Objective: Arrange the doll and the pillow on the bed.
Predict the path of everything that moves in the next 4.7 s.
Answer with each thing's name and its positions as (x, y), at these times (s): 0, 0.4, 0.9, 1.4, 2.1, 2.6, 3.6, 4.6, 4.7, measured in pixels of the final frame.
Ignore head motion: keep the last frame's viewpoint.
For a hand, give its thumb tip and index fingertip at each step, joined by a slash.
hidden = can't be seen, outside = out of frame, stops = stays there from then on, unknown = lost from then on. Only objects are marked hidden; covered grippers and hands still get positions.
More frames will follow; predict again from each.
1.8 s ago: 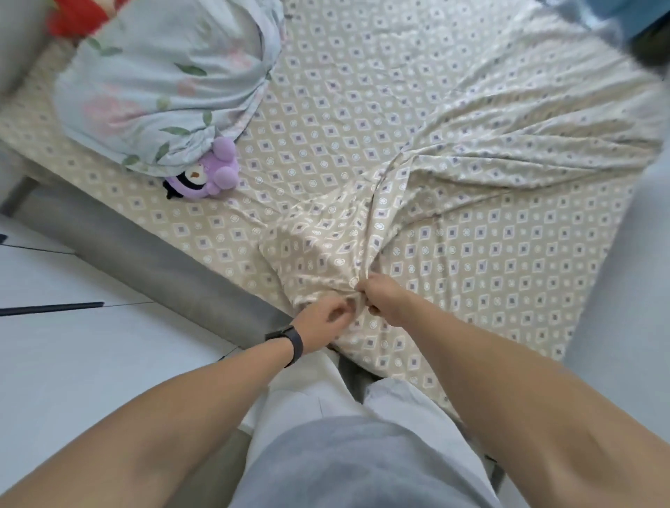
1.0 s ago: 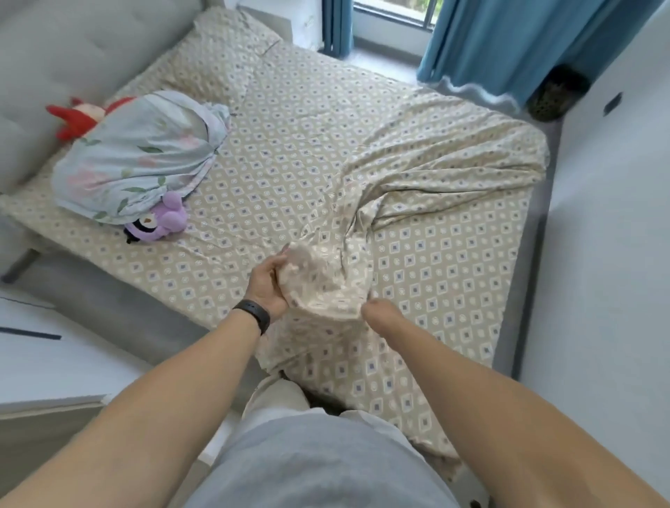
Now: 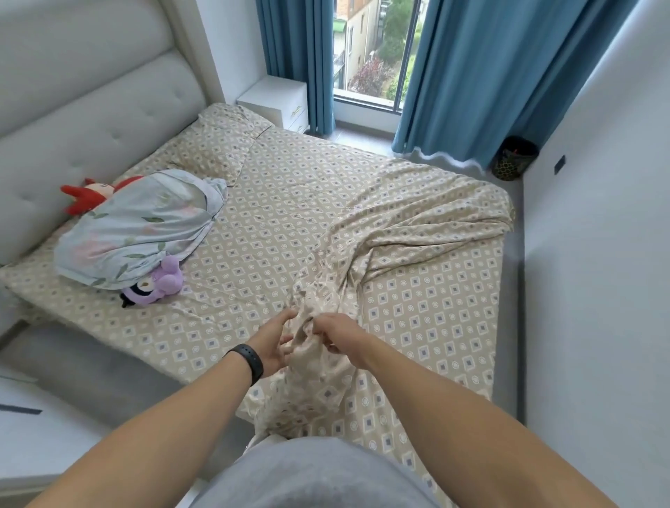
beige diamond-patterned loose sheet: (356, 246) (360, 252) (380, 274) (391, 305) (455, 387) outside outside (400, 330) (400, 330)
left hand: (300, 314)/(299, 322) (285, 329)/(285, 322) (345, 355)/(368, 330) (344, 369)/(347, 368) (457, 486)/(437, 458) outside outside outside outside
right hand: (315, 333)/(314, 335) (343, 350)/(350, 341) (365, 310)/(354, 338) (376, 377)/(366, 388) outside outside outside outside outside

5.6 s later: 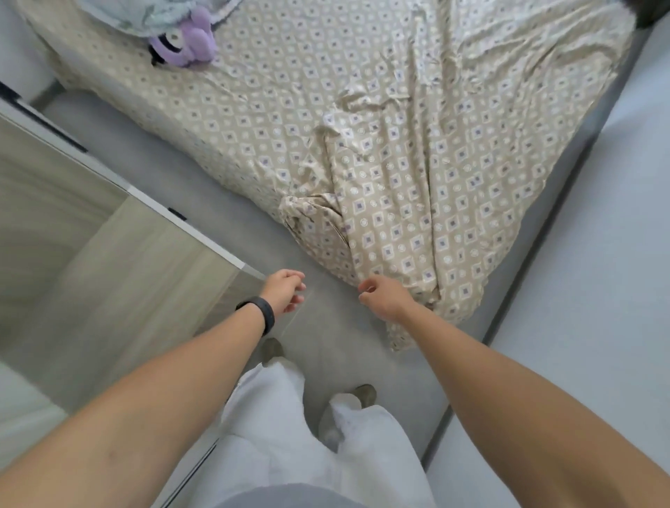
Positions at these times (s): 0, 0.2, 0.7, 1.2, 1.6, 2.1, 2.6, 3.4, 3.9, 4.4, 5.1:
beige diamond-patterned loose sheet: (440, 147) (440, 147) (432, 177) (425, 164) (432, 169) (431, 176) (414, 183) (424, 202) (418, 195) (419, 186) (409, 191)
left hand: (295, 285)/(304, 281) (307, 264)/(310, 258) (339, 206)/(339, 189) (338, 206)/(337, 199) (330, 225)/(330, 223) (295, 220)/(303, 223) (262, 234)/(266, 227) (330, 252)/(332, 252) (340, 258)/(318, 247) (328, 253)/(325, 253) (355, 264)/(354, 255)
right hand: (364, 295)/(360, 290) (372, 255)/(369, 248) (363, 216)/(367, 197) (361, 207)/(365, 189) (364, 218)/(369, 203) (365, 223)/(371, 207) (348, 243)/(353, 227) (394, 277)/(394, 278) (361, 280)/(362, 281) (370, 282)/(367, 275) (410, 295)/(415, 289)

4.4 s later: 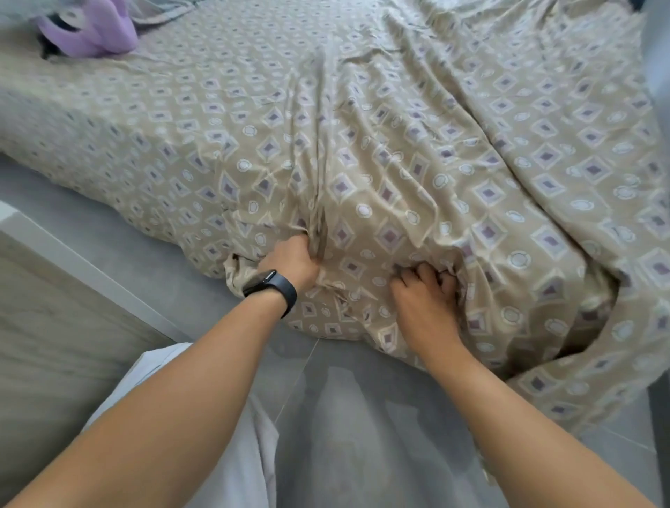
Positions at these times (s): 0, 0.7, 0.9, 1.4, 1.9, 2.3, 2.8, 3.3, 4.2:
beige diamond-patterned loose sheet: (450, 147) (459, 152) (490, 152) (558, 161) (504, 139) (505, 159) (520, 170) (527, 171) (539, 164)
left hand: (315, 257)/(309, 257) (376, 251)/(372, 224) (465, 302)/(470, 268) (560, 319)/(576, 289) (544, 283)/(552, 275) (527, 292)/(554, 287) (550, 288)/(567, 289) (570, 334)/(571, 324) (540, 243)/(562, 253)
right hand: (415, 304)/(403, 292) (538, 288)/(547, 266) outside outside/(661, 320) outside (661, 307)/(669, 324) outside outside outside

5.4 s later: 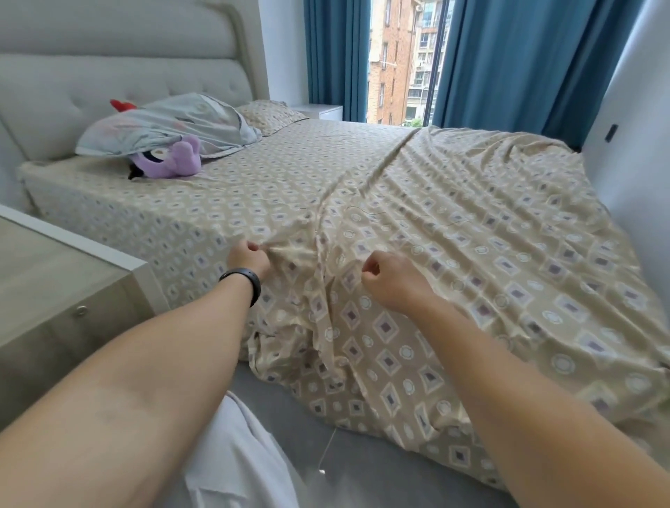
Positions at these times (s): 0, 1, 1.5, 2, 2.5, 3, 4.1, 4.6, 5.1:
beige diamond-patterned loose sheet: (461, 241) (440, 236) (432, 238) (441, 240) (462, 241) (462, 244) (459, 239) (465, 237) (465, 238)
left hand: (255, 249)/(256, 250) (231, 222)/(231, 232) (222, 234)/(220, 244) (290, 234)/(286, 223) (411, 249)/(403, 236) (565, 370)/(585, 328) (572, 367)/(614, 342) (568, 347)/(566, 350) (578, 364)/(571, 360)
right hand: (368, 272)/(364, 274) (357, 280)/(356, 266) (354, 294)/(360, 294) (433, 307)/(435, 282) (513, 340)/(507, 304) outside outside outside outside

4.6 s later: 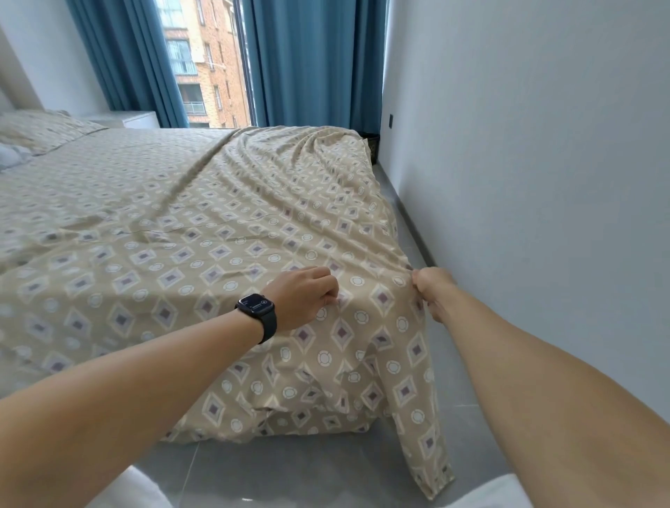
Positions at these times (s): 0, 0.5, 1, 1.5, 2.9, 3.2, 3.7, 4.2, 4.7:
beige diamond-patterned loose sheet: (251, 225) (250, 227) (249, 228) (245, 220) (264, 204) (224, 203) (234, 173) (273, 229) (273, 229)
left hand: (328, 294)/(326, 297) (336, 305)/(333, 304) (285, 299)/(285, 296) (286, 306)/(287, 297) (209, 217)/(213, 215) (46, 241)/(31, 247) (14, 249)/(21, 264) (85, 39)/(101, 66) outside
right hand: (408, 278)/(408, 287) (411, 288)/(417, 297) (358, 299)/(358, 291) (336, 295)/(351, 296) (253, 250)/(248, 237) (163, 242)/(157, 228) (138, 208)/(142, 205) outside outside

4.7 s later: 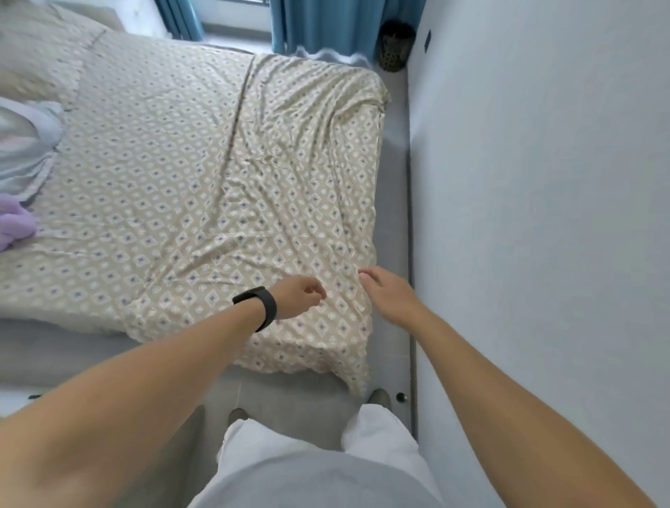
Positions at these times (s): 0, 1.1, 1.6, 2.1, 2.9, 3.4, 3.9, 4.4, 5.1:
beige diamond-patterned loose sheet: (293, 209) (293, 209) (293, 209) (293, 209) (293, 209) (293, 209) (293, 209) (293, 209) (283, 179)
left hand: (319, 295)/(325, 299) (338, 169)/(346, 167) (350, 137)/(358, 135) (348, 107)/(353, 108) (350, 63)/(354, 63) (368, 43)/(368, 45) (364, 75)/(366, 69) (354, 94)/(357, 103) (367, 94)/(375, 106)
right hand: (362, 274)/(358, 272) (358, 156)/(353, 165) (355, 110)/(351, 121) (364, 84)/(365, 93) (365, 18)/(364, 29) (359, 1)/(364, 2) (354, 36)/(349, 49) (355, 61)/(354, 71) (359, 59)/(361, 67)

